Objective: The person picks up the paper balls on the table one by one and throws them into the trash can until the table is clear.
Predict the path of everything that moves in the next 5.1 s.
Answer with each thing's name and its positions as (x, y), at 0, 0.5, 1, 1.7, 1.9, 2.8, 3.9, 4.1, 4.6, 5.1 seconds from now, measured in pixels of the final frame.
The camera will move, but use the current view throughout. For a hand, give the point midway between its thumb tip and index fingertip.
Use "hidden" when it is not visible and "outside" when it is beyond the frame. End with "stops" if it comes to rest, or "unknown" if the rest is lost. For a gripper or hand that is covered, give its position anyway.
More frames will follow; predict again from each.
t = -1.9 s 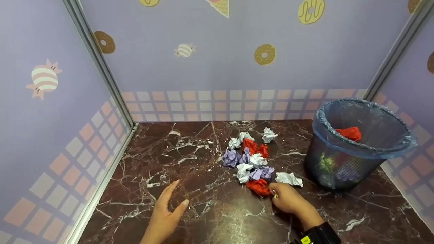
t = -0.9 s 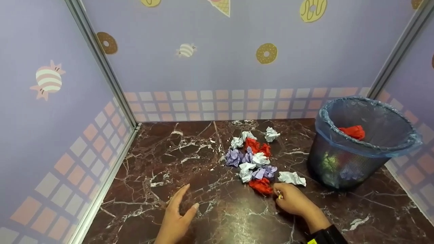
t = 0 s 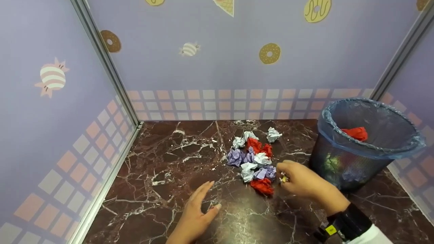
yellow and white paper ball: (284, 178) (300, 145) (335, 107) (382, 96) (389, 100) (373, 135) hidden hidden hidden hidden
left hand: (215, 190) (240, 188) (265, 187) (303, 192) (311, 194) unknown
right hand: (280, 178) (293, 147) (326, 111) (372, 100) (378, 104) (372, 109) (284, 119) (280, 139) (279, 169) (285, 173)

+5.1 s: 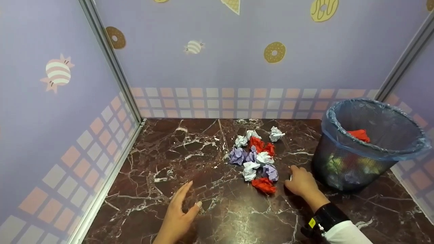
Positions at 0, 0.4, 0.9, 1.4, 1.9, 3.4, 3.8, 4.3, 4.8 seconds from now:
white crumpled paper ball: (290, 178) hidden hidden hidden (305, 176) (297, 147) (317, 120) (369, 96) (387, 100)
right hand: (287, 172) (293, 178) (297, 175) (298, 176) (299, 177) (293, 150) (311, 124) (359, 101) (374, 103)

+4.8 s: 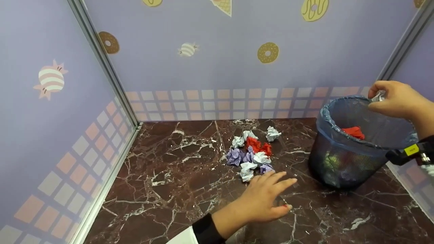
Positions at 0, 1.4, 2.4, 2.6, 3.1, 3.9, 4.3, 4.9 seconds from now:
left hand: (291, 190) (228, 180) (194, 189) (189, 190) (186, 192) (187, 192) (190, 191) (198, 190)
right hand: (367, 100) (295, 111) (249, 181) (251, 189) (252, 189) (252, 190) (257, 194) (265, 178)

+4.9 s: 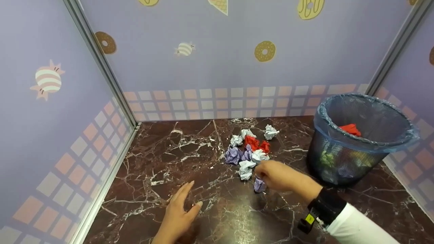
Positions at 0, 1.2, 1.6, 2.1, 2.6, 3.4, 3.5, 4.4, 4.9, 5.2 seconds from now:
red paper ball: hidden hidden (366, 100) (369, 99) (364, 106) hidden hidden (369, 139) stops
purple paper ball: (260, 184) (260, 184) (260, 184) (260, 184) (260, 184) (260, 184) (260, 184) (258, 178) (257, 175) (260, 174)
left hand: (196, 188) (251, 171) (293, 174) (322, 178) (316, 175) (261, 164) (248, 165) (197, 183) (192, 188) (192, 190)

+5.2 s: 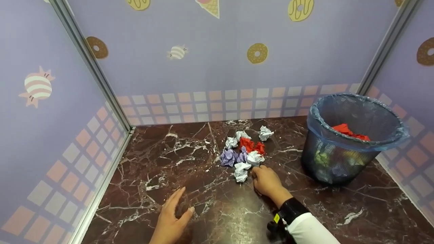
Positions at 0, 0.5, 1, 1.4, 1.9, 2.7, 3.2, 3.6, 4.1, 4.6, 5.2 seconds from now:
purple paper ball: (254, 176) (258, 174) (262, 172) (261, 175) (261, 175) (276, 148) (297, 115) (323, 87) (341, 85) (343, 92) hidden
left hand: (188, 194) (189, 195) (189, 197) (191, 197) (196, 193) (216, 181) (241, 160) (281, 155) (314, 163) (310, 163) (271, 144)
right hand: (253, 176) (256, 173) (257, 173) (257, 176) (257, 177) (272, 152) (289, 120) (314, 91) (328, 89) (328, 94) (314, 96)

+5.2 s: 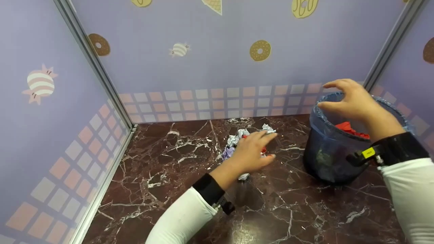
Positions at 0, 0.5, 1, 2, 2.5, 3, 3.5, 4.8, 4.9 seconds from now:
purple paper ball: (227, 153) (232, 155) (236, 157) (232, 158) (236, 141) (269, 118) (318, 104) (355, 121) hidden
left hand: (274, 142) (244, 144) (235, 153) (229, 157) (232, 143) (266, 121) (312, 106) (358, 108) (359, 108)
right hand: (317, 94) (275, 135) (251, 182) (248, 188) (261, 175) (288, 162) (295, 167) (314, 170) (315, 170)

